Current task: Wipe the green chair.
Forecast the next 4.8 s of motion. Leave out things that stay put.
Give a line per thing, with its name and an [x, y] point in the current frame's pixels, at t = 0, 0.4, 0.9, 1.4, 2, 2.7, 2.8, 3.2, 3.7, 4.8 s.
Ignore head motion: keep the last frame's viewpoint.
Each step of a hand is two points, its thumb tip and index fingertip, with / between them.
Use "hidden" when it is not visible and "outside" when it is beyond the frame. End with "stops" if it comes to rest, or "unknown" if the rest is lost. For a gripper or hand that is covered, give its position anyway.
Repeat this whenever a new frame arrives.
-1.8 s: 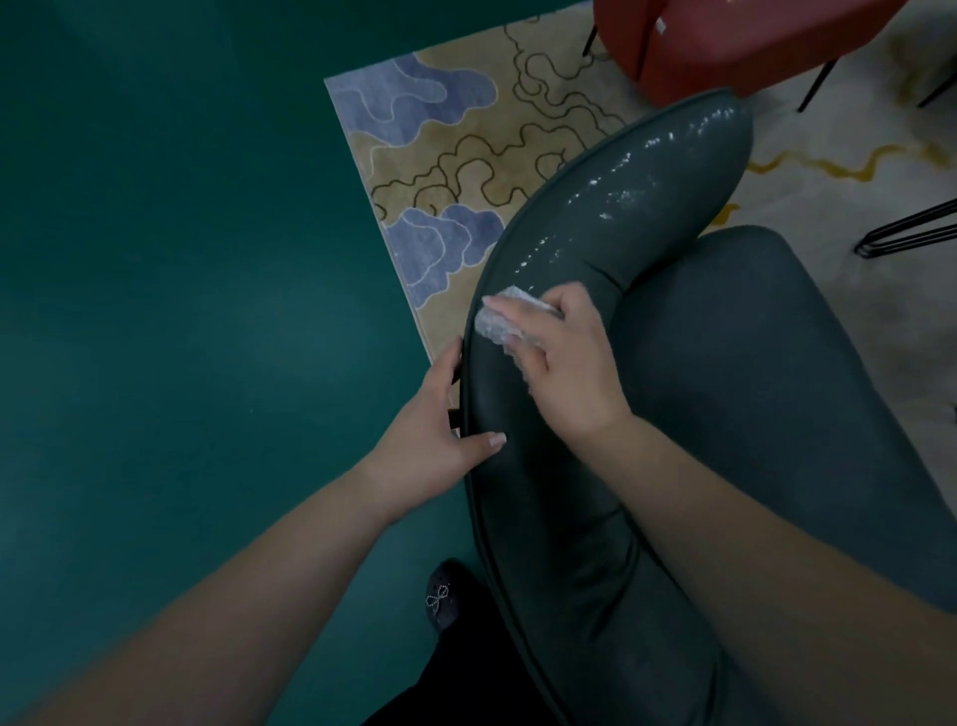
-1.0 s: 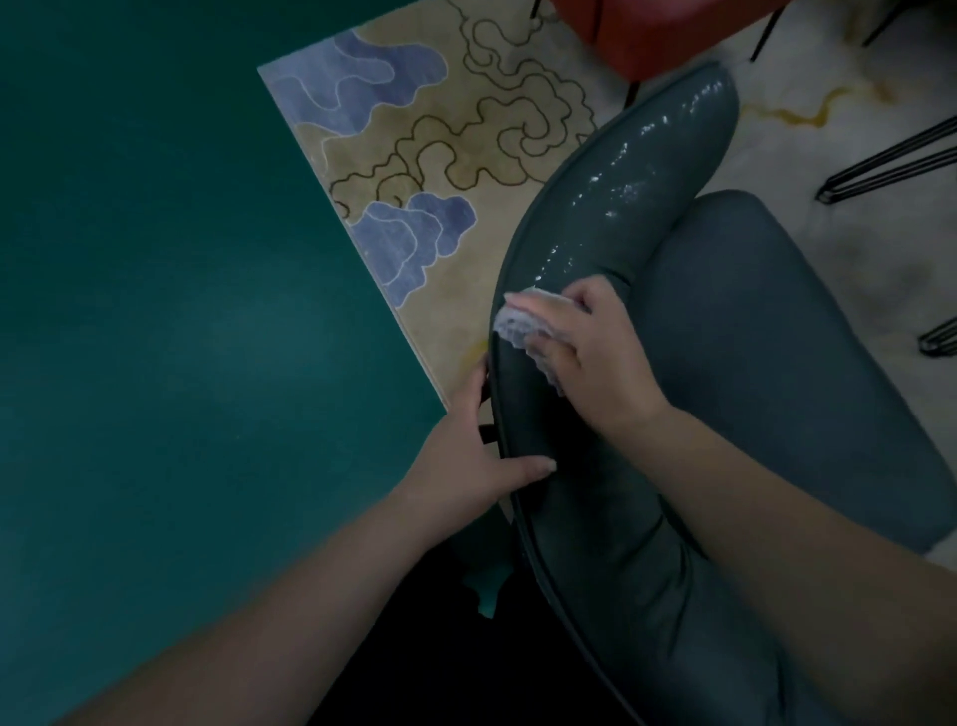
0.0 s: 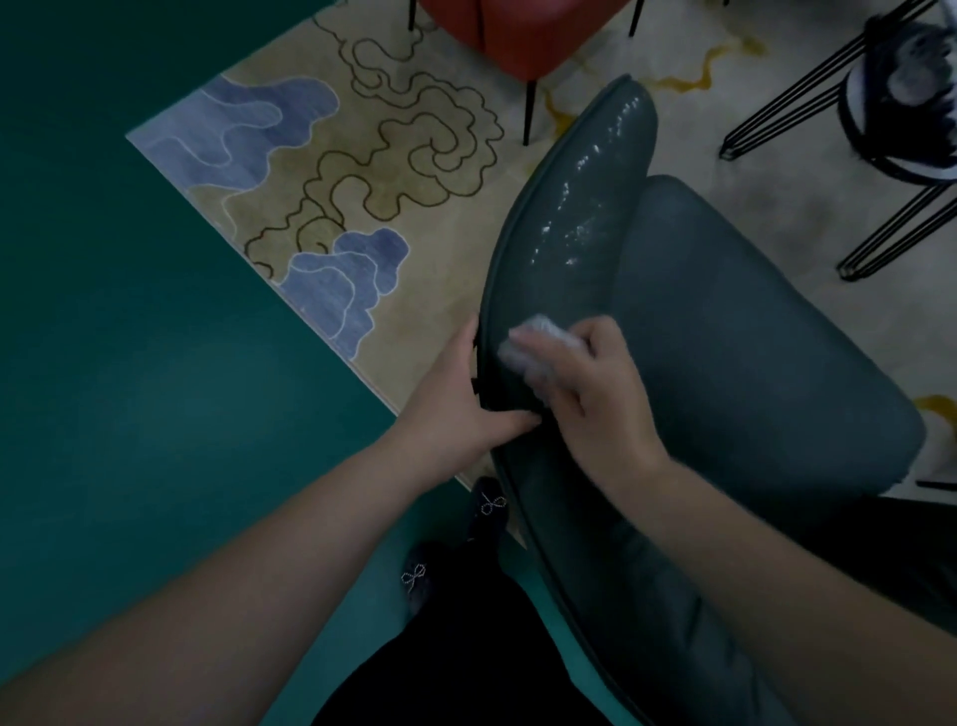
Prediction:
small grey cleaning cloth: [535, 349] [539, 304] [555, 262] [576, 186] [597, 161] [635, 184] [626, 190] [652, 98] [624, 145] [613, 142]
left hand: [532, 417]/[510, 310] [542, 379]/[523, 272] [557, 324]/[510, 210] [552, 263]/[549, 160] [570, 211]/[585, 129] [553, 161]/[555, 136] [555, 162]/[556, 137] [556, 165]/[557, 136] [556, 166]/[556, 138] [547, 159]/[551, 141]
right hand: [533, 367]/[513, 332] [541, 324]/[520, 290] [547, 275]/[563, 266] [575, 202]/[571, 161] [603, 168]/[609, 127] [642, 177]/[658, 152] [621, 194]/[639, 156] [663, 84]/[681, 75] [636, 143]/[639, 100] [609, 150]/[622, 110]

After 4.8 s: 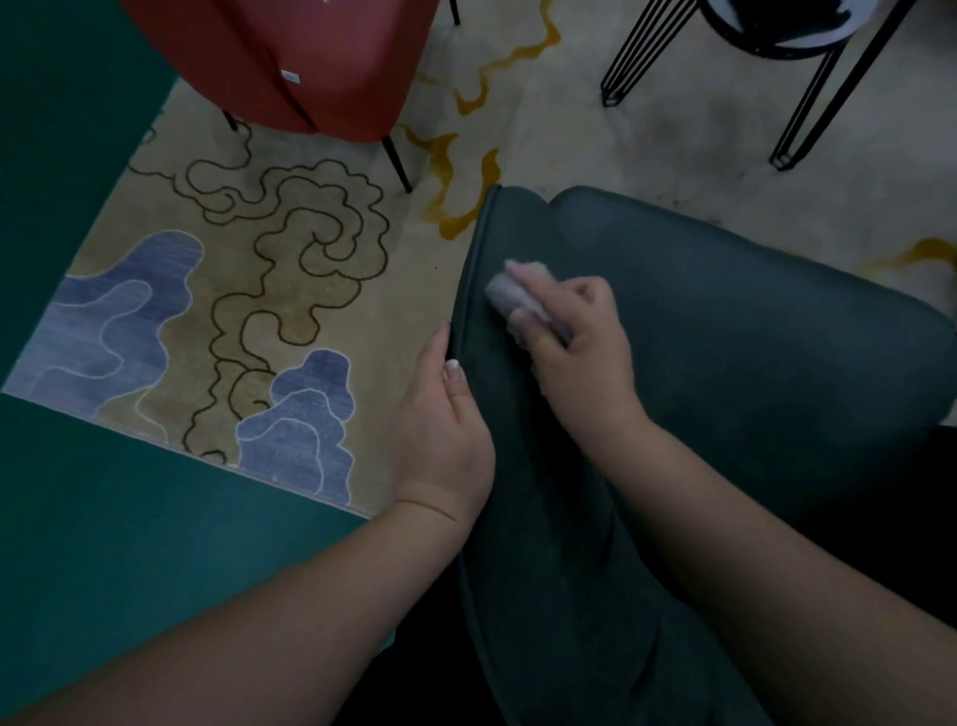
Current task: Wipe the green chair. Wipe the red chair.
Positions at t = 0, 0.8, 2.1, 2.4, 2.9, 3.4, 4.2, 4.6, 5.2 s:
small grey cleaning cloth: [516, 298] [590, 414] [331, 144] [337, 79] outside outside outside outside outside
left hand: [449, 358]/[441, 317] [455, 356]/[447, 315] [130, 191]/[162, 143] [121, 123]/[147, 85] outside outside outside outside outside
right hand: [516, 309]/[508, 259] [594, 427]/[589, 377] [320, 104]/[350, 80] [325, 36]/[353, 20] outside outside outside outside outside

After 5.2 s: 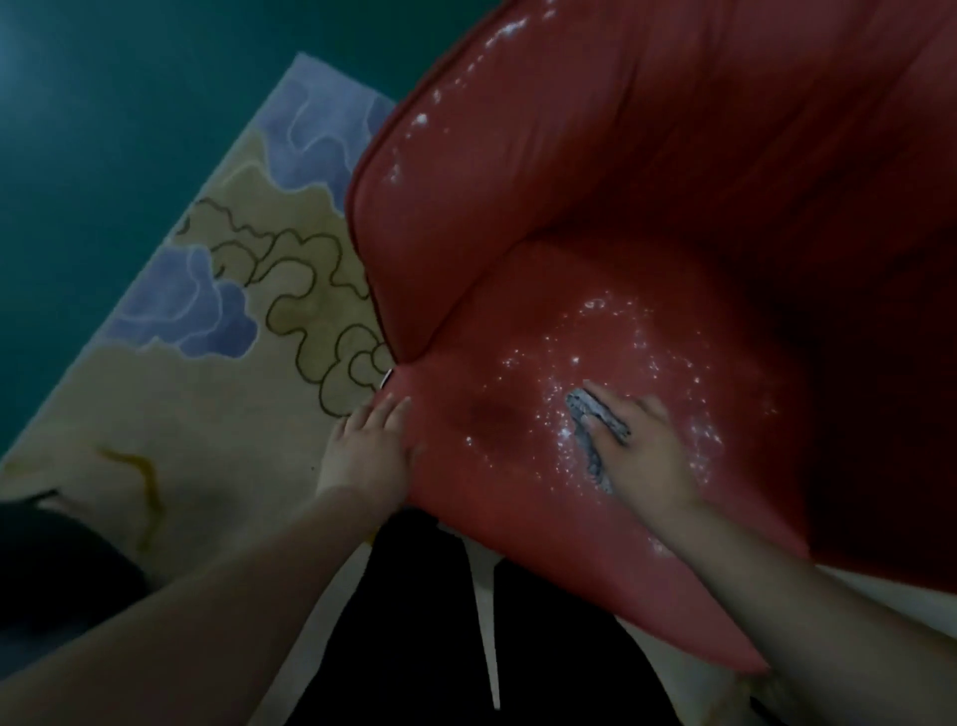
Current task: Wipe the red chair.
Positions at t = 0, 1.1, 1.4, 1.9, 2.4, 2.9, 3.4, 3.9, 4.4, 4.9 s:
small grey cleaning cloth: [592, 427] [474, 401] [493, 371] [472, 399] [479, 447] [520, 479] [543, 500] [558, 505] [564, 406] [573, 377]
left hand: [418, 437]/[406, 388] [433, 456]/[402, 420] [434, 456]/[404, 420] [437, 455]/[406, 419] [451, 466]/[427, 426] [472, 463]/[451, 421] [488, 463]/[471, 421] [489, 463]/[474, 421] [497, 448]/[481, 407] [487, 440]/[474, 400]
right hand: [592, 418]/[590, 377] [480, 415]/[470, 378] [500, 384]/[499, 346] [486, 411]/[467, 384] [494, 452]/[473, 431] [536, 487]/[511, 468] [555, 507]/[532, 487] [572, 509]/[549, 488] [586, 415]/[569, 388] [587, 391]/[579, 360]

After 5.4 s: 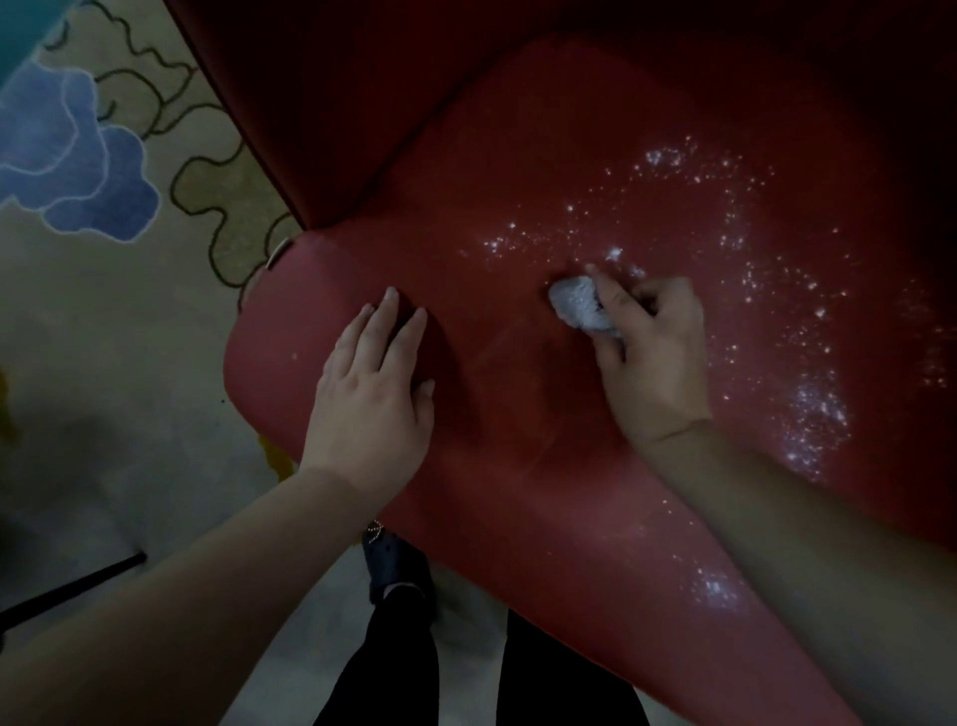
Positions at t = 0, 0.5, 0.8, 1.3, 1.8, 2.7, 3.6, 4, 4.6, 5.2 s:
small grey cleaning cloth: [580, 304] [568, 369] [561, 362] [545, 351] [520, 380] [507, 391] [555, 352] [519, 409] [568, 388] [533, 440]
left hand: [425, 380]/[415, 309] [428, 380]/[416, 307] [465, 367]/[454, 311] [500, 367]/[507, 342] [423, 324]/[397, 304] [466, 360]/[482, 336] [393, 392]/[372, 317] [394, 393]/[374, 316] [412, 443]/[396, 357] [412, 433]/[400, 354]
right hand: [606, 327]/[599, 262] [565, 372]/[586, 306] [561, 347]/[565, 341] [569, 346]/[557, 326] [544, 386]/[530, 386] [500, 374]/[504, 330] [567, 357]/[546, 308] [525, 408]/[506, 374] [568, 394]/[564, 359] [562, 460]/[541, 403]

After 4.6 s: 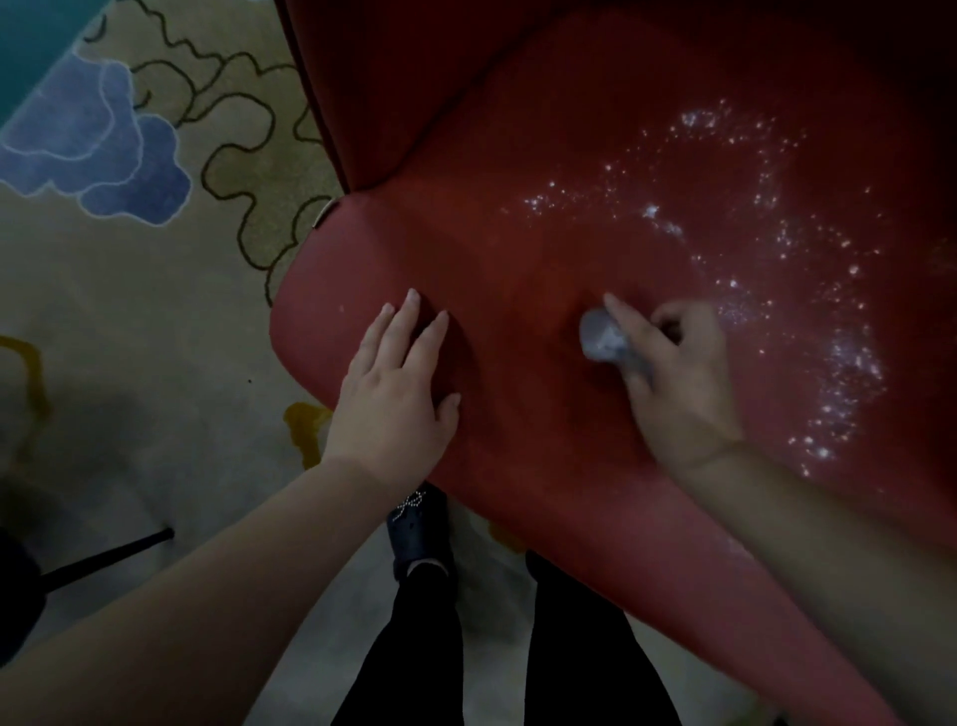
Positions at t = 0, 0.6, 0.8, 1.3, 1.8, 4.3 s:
small grey cleaning cloth: [607, 338] [573, 390] [579, 384] [532, 295] [517, 202] [697, 153]
left hand: [455, 392]/[440, 308] [455, 383]/[443, 306] [454, 373]/[443, 296] [442, 340]/[418, 269] [427, 315]/[406, 241] [594, 236]/[543, 134]
right hand: [608, 342]/[603, 311] [600, 411]/[582, 350] [603, 392]/[577, 344] [552, 296]/[526, 254] [530, 197]/[510, 169] [714, 152]/[720, 106]

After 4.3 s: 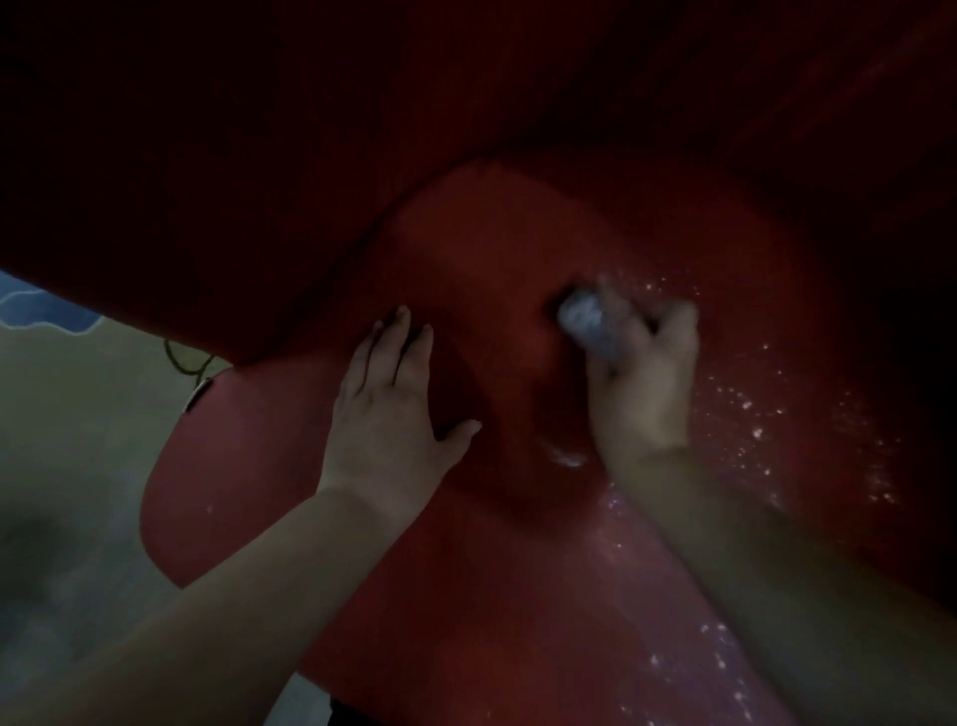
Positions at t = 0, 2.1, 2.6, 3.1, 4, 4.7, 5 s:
small grey cleaning cloth: [588, 319] [633, 307] [564, 350] [640, 390] [658, 502] [473, 650] [512, 657]
left hand: [480, 416]/[421, 312] [444, 391]/[447, 320] [416, 438]/[407, 363] [466, 490]/[465, 412] [505, 542]/[517, 465] [441, 561]/[469, 492] [427, 570]/[459, 501]
right hand: [604, 319]/[606, 273] [633, 320]/[629, 285] [540, 375]/[570, 363] [654, 403]/[657, 360] [669, 511]/[675, 474] [488, 675]/[495, 622] [504, 667]/[523, 648]

